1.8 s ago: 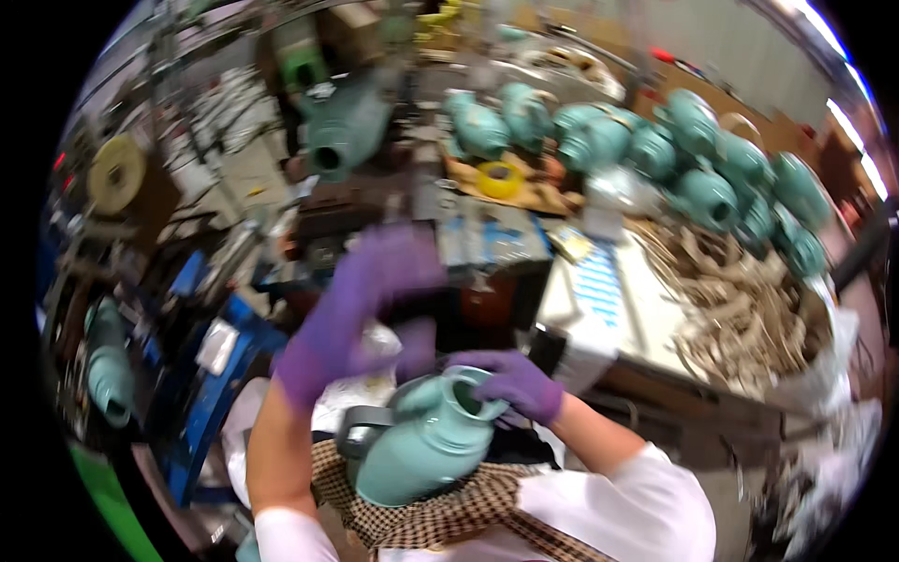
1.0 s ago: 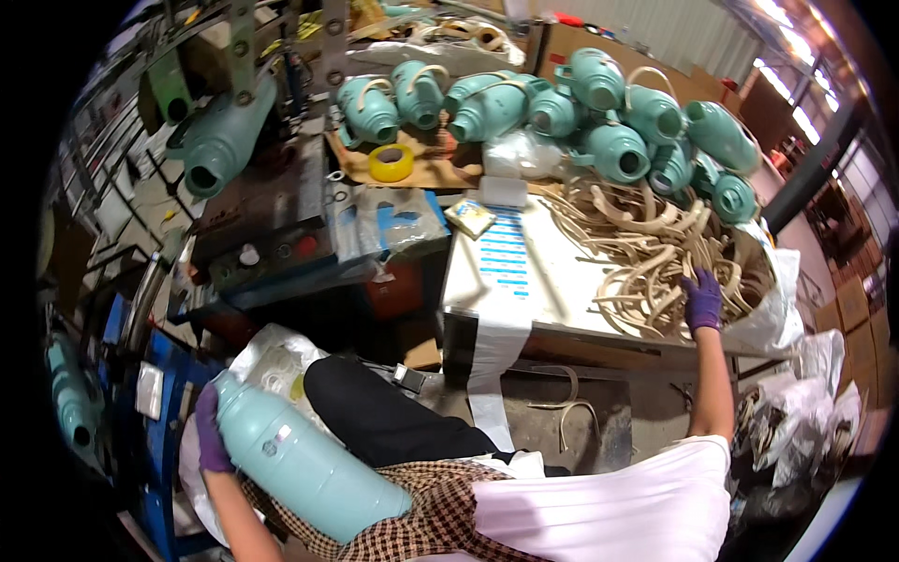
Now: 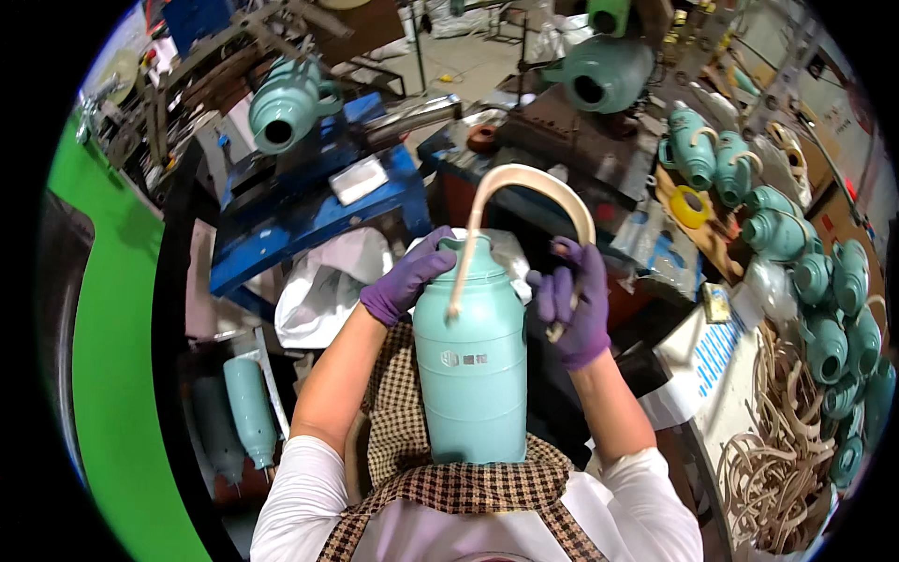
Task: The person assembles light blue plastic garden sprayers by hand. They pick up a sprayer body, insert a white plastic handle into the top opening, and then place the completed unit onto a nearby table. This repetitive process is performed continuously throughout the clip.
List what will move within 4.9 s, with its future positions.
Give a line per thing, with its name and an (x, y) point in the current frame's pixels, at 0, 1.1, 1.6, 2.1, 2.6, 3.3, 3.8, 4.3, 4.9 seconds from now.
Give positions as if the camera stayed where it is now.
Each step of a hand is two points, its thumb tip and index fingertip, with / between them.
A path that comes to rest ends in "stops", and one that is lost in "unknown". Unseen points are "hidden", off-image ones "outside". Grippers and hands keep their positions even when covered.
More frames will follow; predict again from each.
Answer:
light blue plastic flask body: (472, 358) (468, 347) (469, 359) (465, 374) (485, 368) (771, 265) hidden hidden hidden
light blue plastic flask body: (250, 409) (250, 409) (250, 409) (250, 409) (250, 409) (250, 409) (250, 409) (247, 413) (303, 383)
curved beige plastic handle: (523, 174) (484, 170) (472, 193) (471, 194) (551, 345) (793, 253) hidden hidden hidden
left hand: (456, 258)/(470, 241) (429, 249)/(438, 234) (427, 323)/(441, 275) (433, 305)/(453, 282) (452, 395)/(474, 346) (438, 350)/(451, 361) (307, 459)/(315, 460) (252, 467)/(257, 459) (357, 398)/(316, 360)
right hand: (596, 256)/(563, 255) (506, 259)/(491, 231) (522, 261)/(481, 244) (499, 258)/(487, 244) (502, 270)/(487, 250) (748, 327)/(770, 327) (662, 192)/(665, 185) (557, 291)/(551, 278) (373, 424)/(352, 397)

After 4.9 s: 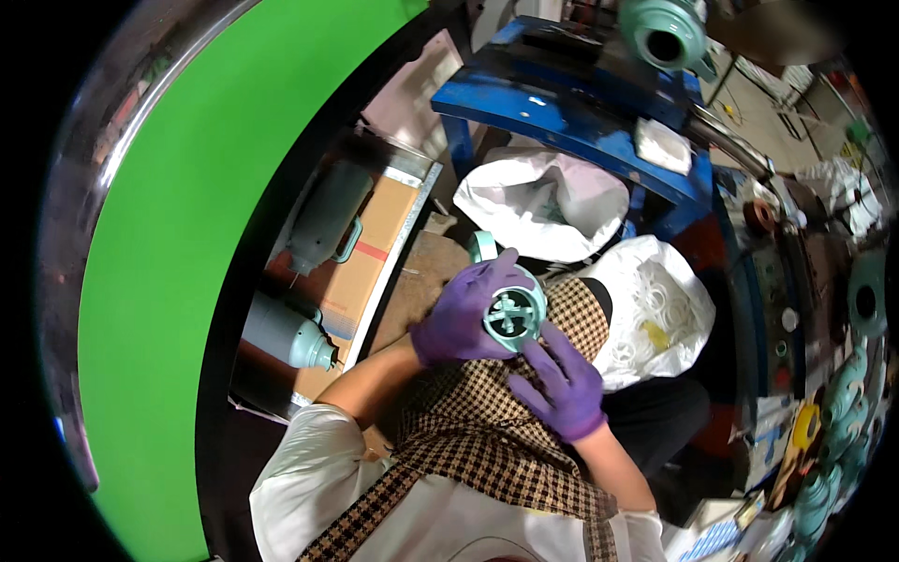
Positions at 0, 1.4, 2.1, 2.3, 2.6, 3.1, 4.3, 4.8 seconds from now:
light blue plastic flask body: (664, 31) (664, 31) (664, 31) (664, 31) (664, 31) (664, 31) (615, 422) (644, 461)
light blue plastic flask body: (508, 298) (500, 306) (531, 306) (523, 302) (518, 292) (439, 215) (667, 22) (755, 31)
white sealing ring: hidden (647, 305) (553, 343) (552, 341) hidden hidden hidden hidden
left hand: (523, 341)/(525, 276) (501, 359)/(495, 289) (549, 358)/(557, 286) (557, 364)/(588, 289) (560, 369)/(589, 316) (326, 268)/(295, 236) (669, 38)/(630, 33) (697, 497)/(762, 476)
right hand: (515, 376)/(529, 341) (651, 311)/(657, 286) (548, 373)/(545, 353) (554, 361)/(548, 347) (554, 364)/(550, 346) (663, 85)/(699, 34) (668, 477)/(685, 447) (724, 436)/(748, 384)

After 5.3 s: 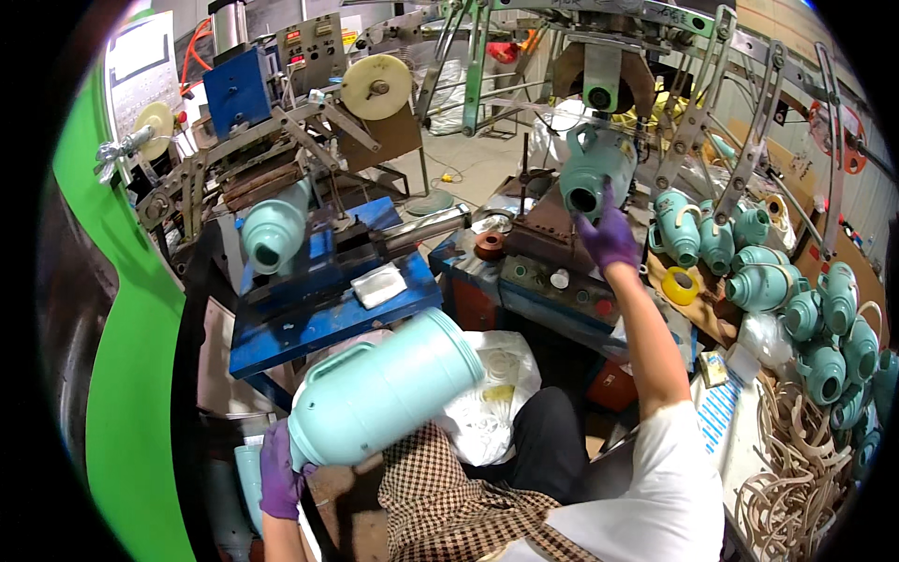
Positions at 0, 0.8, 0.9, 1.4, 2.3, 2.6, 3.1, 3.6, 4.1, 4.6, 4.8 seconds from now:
light blue plastic flask body: (597, 171) (587, 470) (584, 470) (594, 444) (465, 447) (472, 452) (472, 456) (478, 459) (481, 454) stops
light blue plastic flask body: (382, 389) (596, 173) (594, 170) (583, 181) stops
left hand: (301, 448)/(287, 423) (579, 212)/(558, 191) (582, 204)/(560, 185) (629, 439)/(654, 378) (452, 344)/(446, 349) (464, 349)/(454, 363) (459, 358)/(455, 374) (471, 355)/(459, 368) (476, 355)/(459, 362) (484, 348)/(467, 360) (464, 351)/(462, 349)
right hand: (579, 216)/(603, 178) (669, 485)/(678, 474) (664, 486)/(671, 476) (632, 446)/(623, 415) (747, 515)/(760, 508) (757, 511)/(766, 501) (742, 475)/(747, 462) (747, 424)/(757, 411) (750, 409)/(757, 398) (759, 417)/(763, 410) (767, 413)/(775, 405)

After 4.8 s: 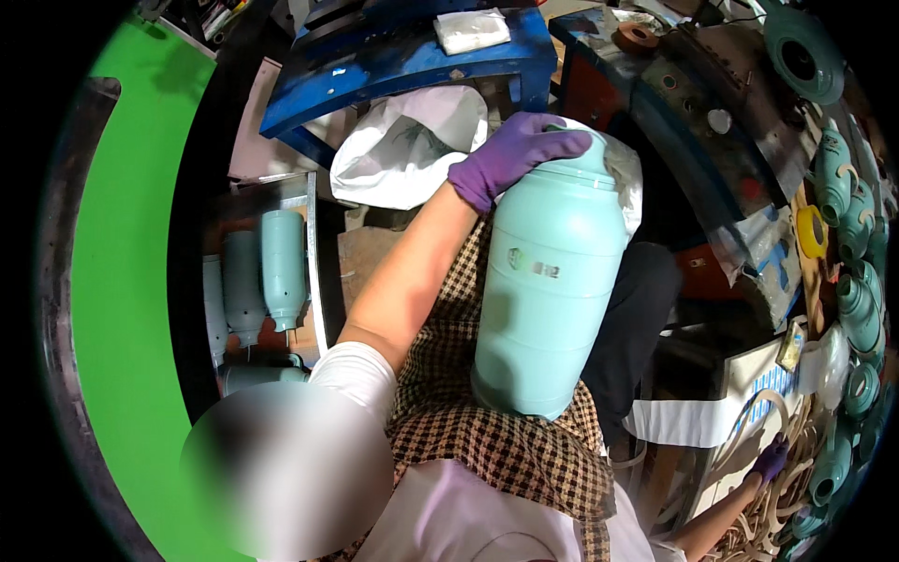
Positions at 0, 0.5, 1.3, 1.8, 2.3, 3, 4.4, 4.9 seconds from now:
light blue plastic flask body: (548, 281) (548, 293) (499, 301) (558, 294) (565, 289) (576, 300) hidden hidden
curved beige plastic handle: (766, 395) (777, 424) (393, 362) (564, 131) (592, 132) (665, 143) hidden hidden
left hand: (587, 146)/(579, 142) (551, 140)/(593, 145) (523, 168)/(563, 134) (557, 208)/(555, 187) (567, 187)/(579, 177) (538, 210)/(558, 176) (540, 379)/(540, 370) (493, 318)/(497, 319)
right hand: (780, 435)/(787, 436) (768, 432)/(777, 435) (541, 335)/(520, 303) (671, 193)/(672, 176) (672, 181)/(680, 159) (576, 170)/(572, 147) (664, 515)/(670, 495) (663, 445)/(677, 426)

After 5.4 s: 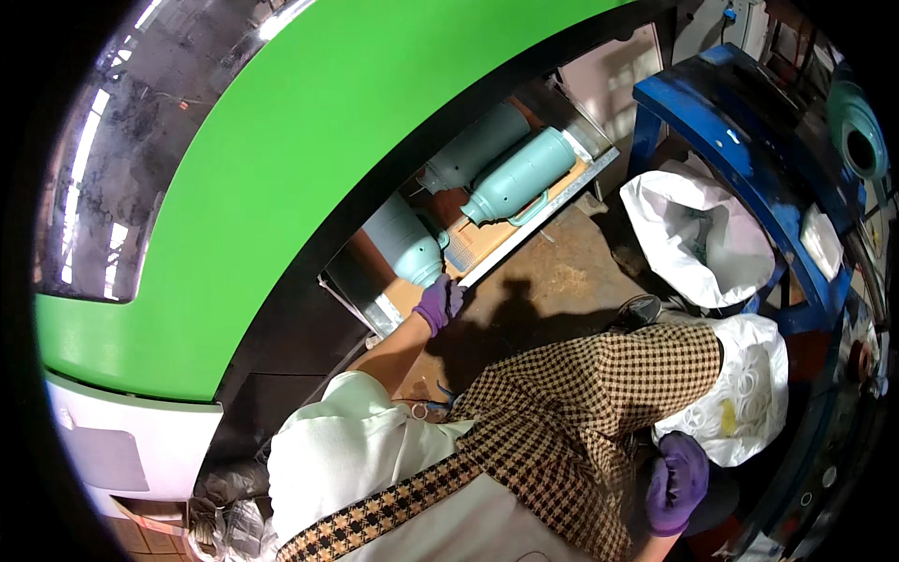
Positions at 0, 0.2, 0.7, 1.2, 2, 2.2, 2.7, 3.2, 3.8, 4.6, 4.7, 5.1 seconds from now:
light blue plastic flask body: (520, 176) (520, 176) (537, 154) (644, 306) (677, 298) (714, 273) (663, 308) (661, 328) (682, 364) (713, 429) (710, 421) (708, 435)
small blue and white sticker: hidden hidden hidden hidden hidden hidden hidden hidden hidden outside outside (734, 507)
left hand: (454, 271)/(450, 284) (459, 229)/(469, 240) (506, 163)/(490, 162) (640, 402)/(699, 360) (664, 392)/(698, 377) (710, 309)/(742, 272) (637, 351)/(670, 297) (658, 392)/(701, 356) (646, 407)/(697, 385) (594, 460)/(597, 462) (595, 457)/(600, 457) (599, 468)/(614, 465)
right hand: (662, 466)/(667, 455) (651, 452)/(656, 441) (654, 458)/(664, 440) (628, 408)/(656, 388) (634, 388)/(649, 370) (720, 392)/(728, 385) (734, 384)/(740, 386) (656, 399)/(662, 387) (628, 369)/(634, 359) outside outside (741, 521)/(740, 516)

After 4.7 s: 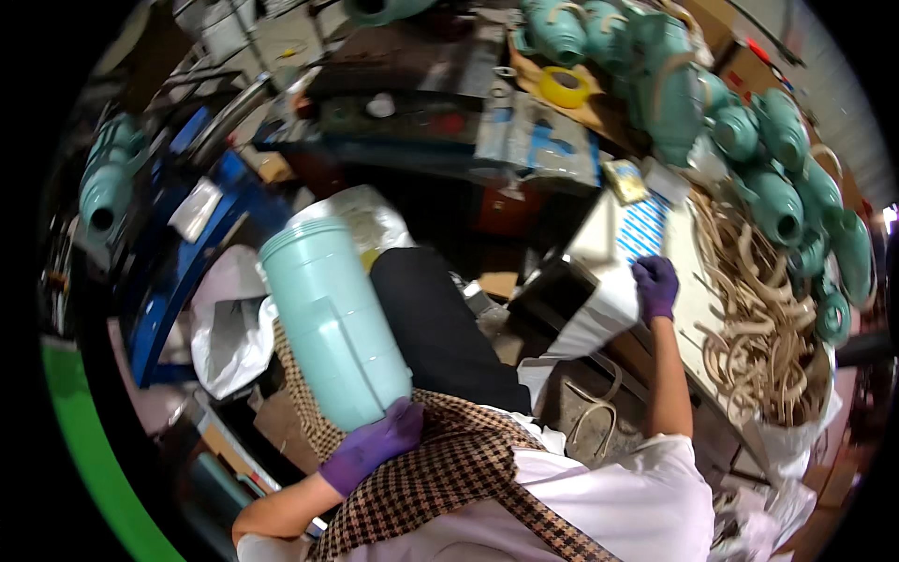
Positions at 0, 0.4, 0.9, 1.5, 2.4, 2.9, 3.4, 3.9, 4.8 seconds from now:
light blue plastic flask body: (386, 7) (386, 7) (386, 7) (386, 7) (386, 7) (386, 7) (371, 40) (454, 354) (350, 336)
light blue plastic flask body: (111, 176) (111, 176) (111, 176) (104, 170) (337, 383) (243, 427) (184, 304) outside outside
light blue plastic flask body: (334, 323) (334, 326) (259, 373) (192, 431) (104, 166) hidden hidden hidden hidden
small blue and white sticker: (636, 264) (400, 262) hidden hidden hidden hidden hidden (377, 328) hidden
left hand: (403, 427)/(404, 420) (420, 413)/(414, 400) (393, 411)/(417, 390) (271, 494)/(234, 495) (132, 202)/(134, 186) (252, 424)/(225, 344) (177, 420)/(171, 400) (385, 47)/(348, 30) (309, 286)/(326, 242)
right hand: (638, 269)/(640, 266) (413, 244)/(414, 242) (327, 262)/(326, 220) (145, 234)/(123, 198) (414, 351)/(417, 325) (316, 287)/(299, 164) (401, 117)/(376, 60) (550, 384)/(560, 358) (690, 326)/(686, 320)

